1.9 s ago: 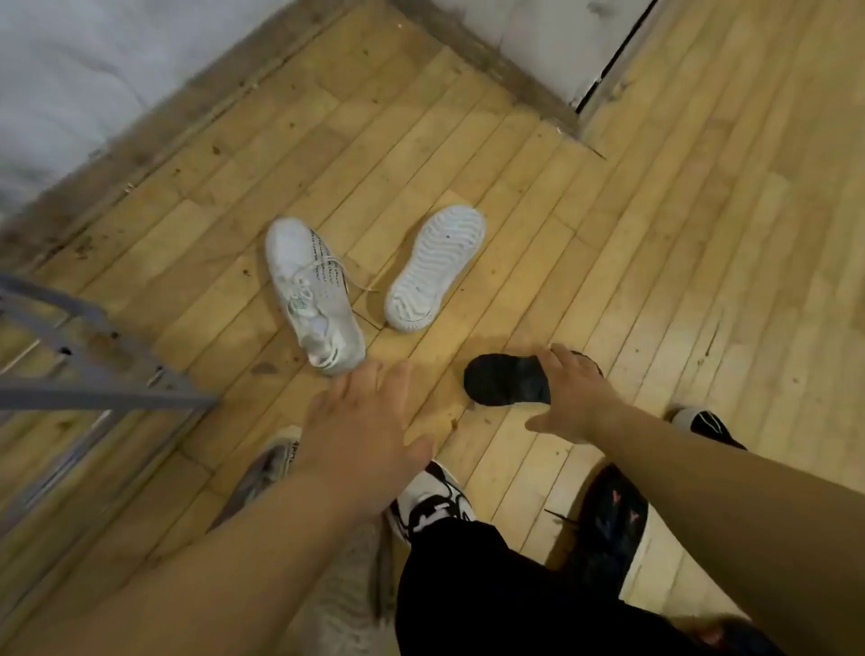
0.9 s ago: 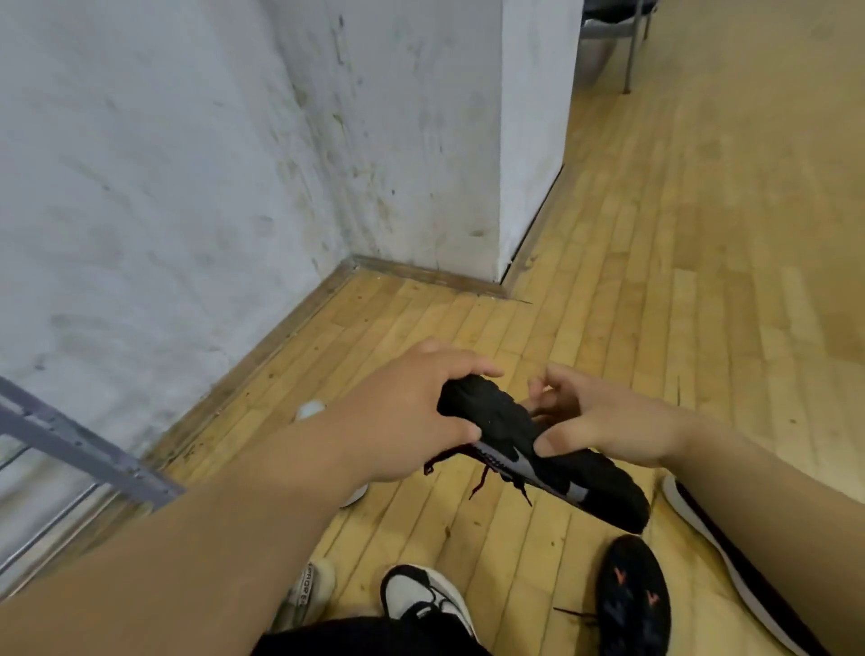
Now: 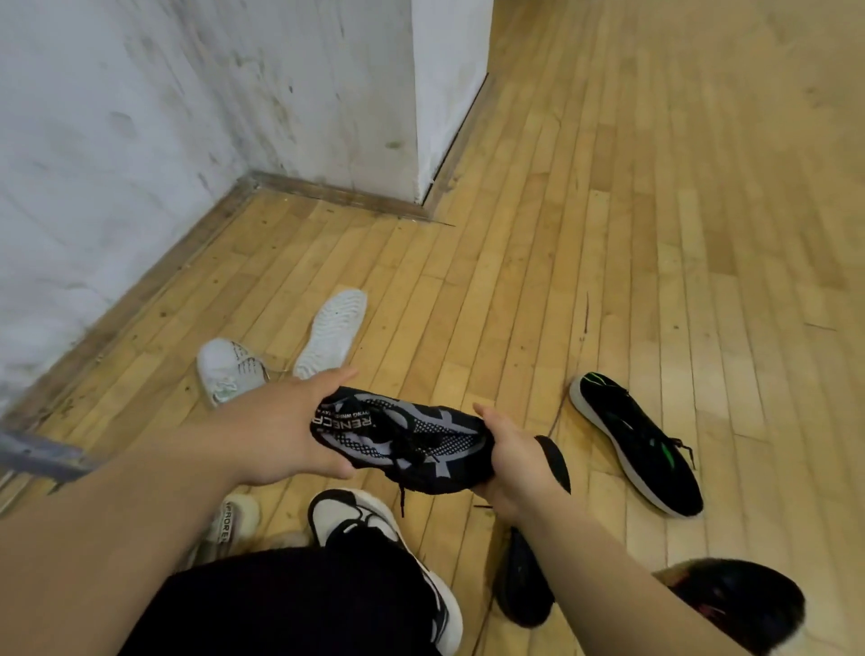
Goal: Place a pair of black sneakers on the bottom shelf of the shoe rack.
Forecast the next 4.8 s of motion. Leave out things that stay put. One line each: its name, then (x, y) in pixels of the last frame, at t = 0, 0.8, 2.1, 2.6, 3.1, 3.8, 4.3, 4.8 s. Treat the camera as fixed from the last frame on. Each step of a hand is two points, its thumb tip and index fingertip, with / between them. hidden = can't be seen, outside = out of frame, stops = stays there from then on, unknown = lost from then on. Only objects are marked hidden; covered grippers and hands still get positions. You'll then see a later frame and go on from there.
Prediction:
black sneaker with grey mesh pattern: (403, 440) outside hidden hidden outside outside outside outside
right hand: (485, 412)/(473, 405) outside unknown

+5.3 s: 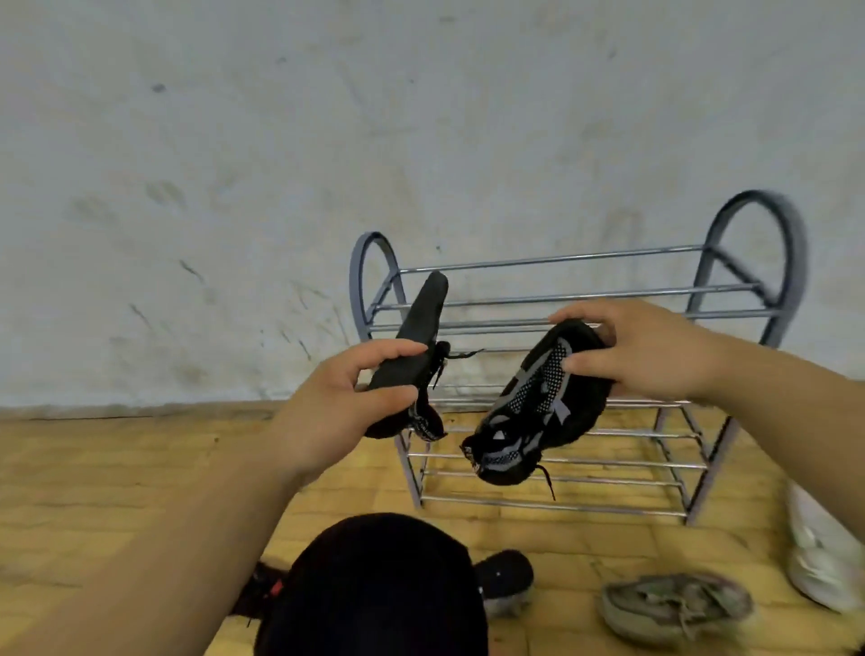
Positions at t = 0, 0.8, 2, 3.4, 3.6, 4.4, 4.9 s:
black sneaker with grey mesh pattern: (538, 403) (654, 374) (626, 294) (681, 256) (668, 269) (801, 229) (784, 540)
black sneaker with grey mesh pattern: (414, 358) (609, 256) (536, 251) (564, 266) (576, 274) (636, 331) (550, 526)
left hand: (411, 392)/(424, 352) (644, 319)/(631, 276) (565, 254)/(537, 230) (558, 308)/(547, 251) (574, 321)/(564, 262) (595, 400)/(620, 317) (520, 546)/(564, 509)
right hand: (563, 367)/(544, 324) (701, 286)/(700, 238) (652, 307)/(677, 203) (717, 269)/(723, 226) (700, 275)/(700, 236) (781, 292)/(804, 208) (753, 541)/(686, 485)

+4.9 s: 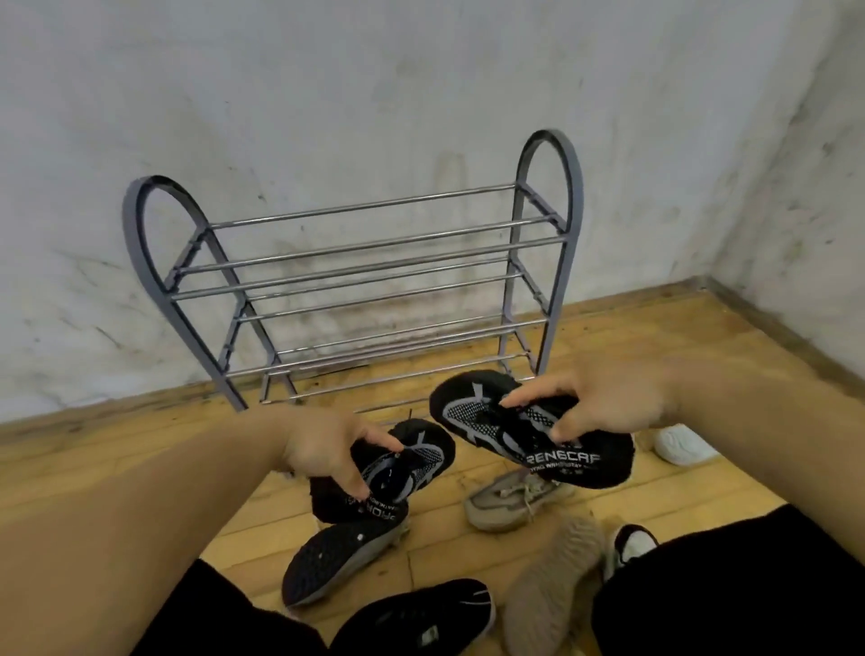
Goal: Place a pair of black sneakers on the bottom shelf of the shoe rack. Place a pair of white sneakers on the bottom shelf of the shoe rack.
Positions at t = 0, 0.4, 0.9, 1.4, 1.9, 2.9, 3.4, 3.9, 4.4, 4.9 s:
black sneaker with grey mesh pattern: (530, 430) (429, 465) (357, 422) (357, 407) (331, 405) (349, 441) stops
black sneaker with grey mesh pattern: (383, 471) (307, 468) (311, 438) (307, 424) (300, 412) (310, 454) stops
white knit sneaker with green heel tab: (345, 557) (345, 557) (345, 557) (345, 557) (345, 557) (354, 519) (399, 392) (501, 324) (537, 323) (563, 339)
left hand: (368, 496)/(408, 449) (291, 499)/(324, 452) (321, 479)/(311, 444) (336, 472)/(315, 438) (321, 456)/(302, 429) (328, 551)/(332, 498) (363, 346)/(366, 315) (414, 339)/(420, 296) (464, 335)/(463, 293) (500, 335)/(510, 290)
right hand: (545, 433)/(498, 401) (446, 479)/(426, 443) (380, 448)/(376, 420) (366, 461)/(377, 420) (337, 446)/(348, 411) (380, 513)/(359, 473) (453, 328)/(439, 294) (582, 266)/(556, 270) (626, 337)/(616, 266) (648, 376)/(623, 308)

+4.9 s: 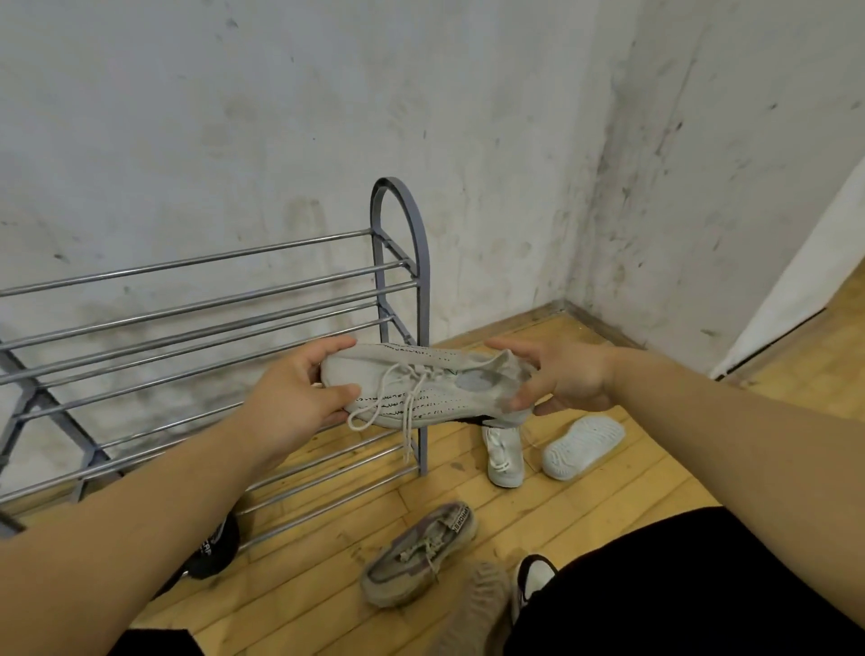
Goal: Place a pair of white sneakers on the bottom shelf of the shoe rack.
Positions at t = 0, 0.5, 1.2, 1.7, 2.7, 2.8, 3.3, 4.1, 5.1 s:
white knit sneaker with green heel tab: (426, 385) (406, 452) (396, 455) (367, 476) outside outside outside (282, 427) (98, 502)
white knit sneaker with green heel tab: (503, 450) (503, 450) (496, 429) (497, 453) (163, 451) (172, 444) (183, 461) stops
left hand: (357, 392)/(360, 342) (374, 436)/(389, 399) (370, 459)/(380, 426) (336, 465)/(355, 423) outside outside outside (155, 348)/(130, 311) (13, 581)/(82, 469)
right hand: (509, 411)/(481, 345) (501, 459)/(505, 421) (485, 457)/(505, 433) (518, 478)/(500, 430) (152, 506)/(182, 460) (158, 496)/(187, 460) (124, 601)/(132, 499) (289, 408)/(267, 352) (240, 392)/(231, 343)

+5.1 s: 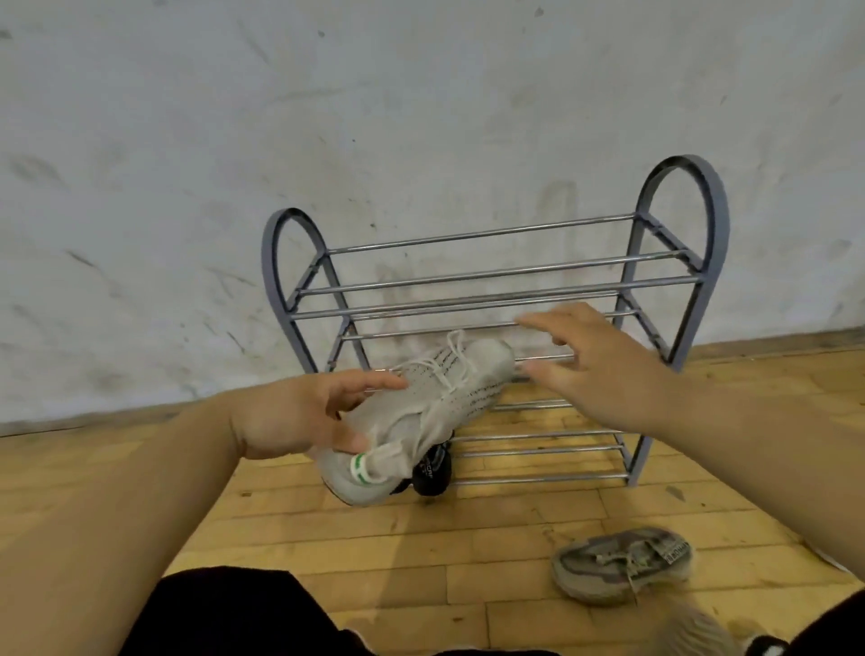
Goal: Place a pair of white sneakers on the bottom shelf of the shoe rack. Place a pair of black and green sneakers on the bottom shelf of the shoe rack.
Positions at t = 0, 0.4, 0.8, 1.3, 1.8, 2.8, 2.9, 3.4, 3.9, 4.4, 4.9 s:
white knit sneaker with green heel tab: (416, 417) (342, 472) (353, 434) (371, 397) (372, 393) (375, 409) stops
white knit sneaker with green heel tab: (426, 401) (426, 401) (423, 394) (427, 391) (414, 390) (409, 415) stops
black and green sneaker: outside outside hidden hidden hidden outside outside outside (432, 601) (150, 547) outside
left hand: (371, 452)/(405, 389) (305, 496)/(339, 448) (352, 466)/(344, 424) (398, 436)/(377, 405) (389, 438)/(377, 402) outside outside/(451, 655) outside/(452, 642) (332, 568)/(348, 553) outside outside
right hand: (521, 359)/(514, 315) (448, 471)/(436, 433) (414, 440)/(427, 397) (411, 437)/(426, 396) (404, 434)/(417, 394) outside/(505, 622) outside/(508, 619) outside/(502, 623) (435, 565)/(429, 550) (57, 523)/(24, 541) outside

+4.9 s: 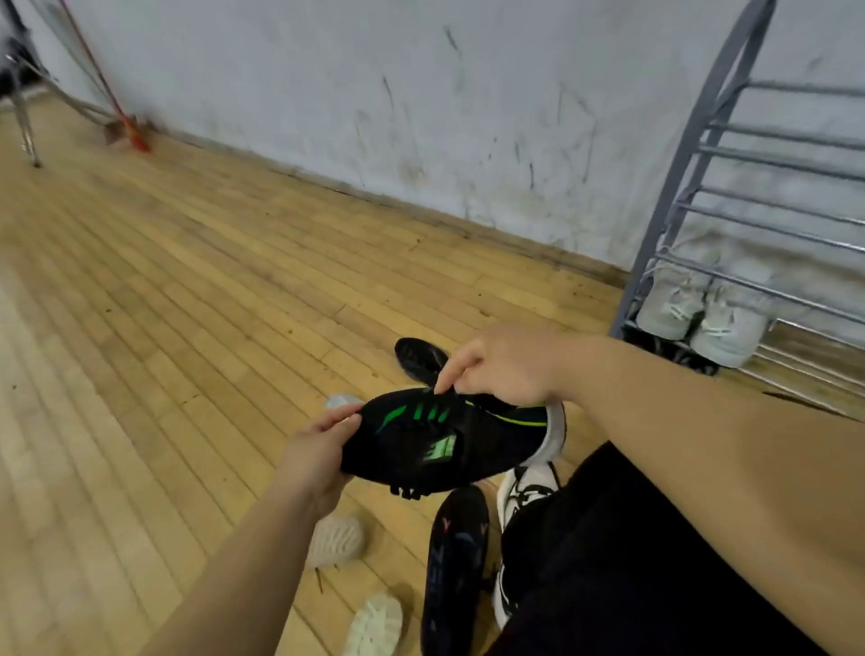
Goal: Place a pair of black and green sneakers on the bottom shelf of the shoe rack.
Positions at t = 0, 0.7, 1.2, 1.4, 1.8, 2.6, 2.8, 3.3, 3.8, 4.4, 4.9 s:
black and green sneaker: (450, 440) hidden hidden hidden hidden hidden hidden hidden outside outside outside

